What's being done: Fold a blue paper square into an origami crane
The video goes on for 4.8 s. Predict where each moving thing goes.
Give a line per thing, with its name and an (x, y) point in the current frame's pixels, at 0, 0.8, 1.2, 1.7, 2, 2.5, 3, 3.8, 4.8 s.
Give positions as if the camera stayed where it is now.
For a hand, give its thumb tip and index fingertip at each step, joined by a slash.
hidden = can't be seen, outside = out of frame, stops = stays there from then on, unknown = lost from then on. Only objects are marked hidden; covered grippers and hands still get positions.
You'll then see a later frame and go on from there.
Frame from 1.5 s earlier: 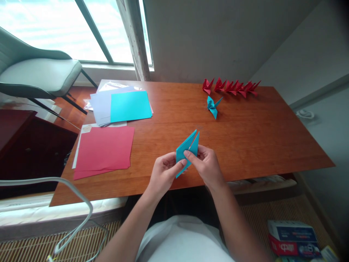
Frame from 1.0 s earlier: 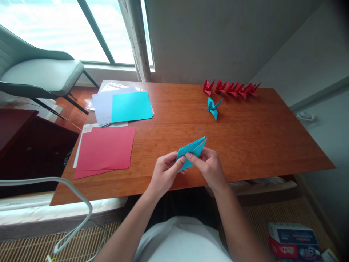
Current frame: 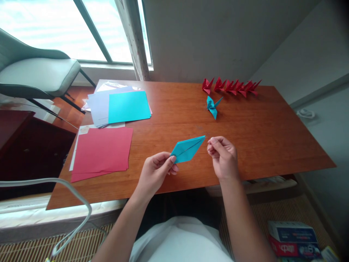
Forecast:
partly folded blue origami paper: (186, 150) (189, 157) (185, 163) (187, 169) (186, 171) (185, 176) (186, 177) (187, 169) (180, 159)
left hand: (178, 157)/(178, 163) (184, 164)/(184, 171) (189, 161)/(186, 165) (190, 166)/(188, 170) (195, 169)/(197, 162) (198, 166)/(198, 166) (196, 166)/(198, 167) (194, 161)/(196, 161) (191, 163)/(197, 159)
right hand: (210, 139)/(209, 145) (196, 146)/(196, 147) (195, 157)/(196, 150) (202, 161)/(200, 159) (200, 166)/(196, 163) (201, 166)/(198, 164) (201, 167)/(200, 166) (203, 156)/(205, 152) (200, 152)/(200, 154)

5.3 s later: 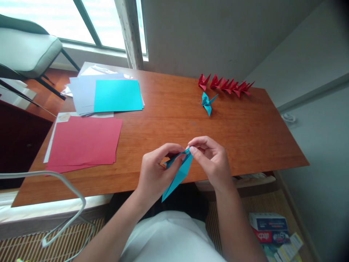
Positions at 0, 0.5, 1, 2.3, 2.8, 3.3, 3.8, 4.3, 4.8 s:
partly folded blue origami paper: (177, 170) (176, 161) stops
right hand: (191, 148)/(190, 147) (190, 150)/(188, 148) (191, 152)/(188, 148) (191, 154)/(187, 151) (190, 154)/(187, 150) (189, 155)/(185, 151) (185, 153)/(182, 151) stops

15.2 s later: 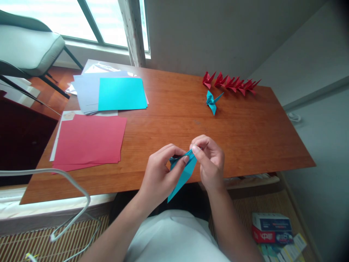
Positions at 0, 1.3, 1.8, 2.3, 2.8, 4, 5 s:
partly folded blue origami paper: (183, 170) (179, 150) (186, 142) (175, 142) stops
left hand: (189, 157)/(187, 163) (181, 148)/(178, 154) (186, 153)/(182, 157) (163, 139)/(163, 142) (166, 150)/(173, 147) (171, 150)/(174, 149) (173, 145)/(172, 148)
right hand: (195, 146)/(195, 153) (185, 147)/(184, 148) (186, 144)/(186, 148) (187, 145)/(184, 142) (178, 152)/(174, 148) (181, 149)/(178, 152) (179, 145)/(179, 147)

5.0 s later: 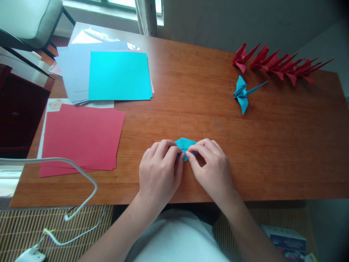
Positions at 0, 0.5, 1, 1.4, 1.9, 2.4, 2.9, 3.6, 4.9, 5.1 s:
left hand: (182, 154)/(180, 157) (182, 152)/(180, 156) (182, 152)/(180, 155) (182, 152)/(179, 154) (181, 152)/(179, 153) (166, 162)/(176, 152) (184, 178)/(184, 157) (191, 180)/(188, 157) (178, 179)/(181, 158) (170, 176)/(170, 156)
right hand: (189, 152)/(189, 156) (189, 152)/(189, 155) (200, 152)/(199, 153) (189, 154)/(190, 157) (188, 153)/(191, 156) (188, 152)/(191, 155) (193, 168)/(186, 154) (199, 170)/(193, 154) stops

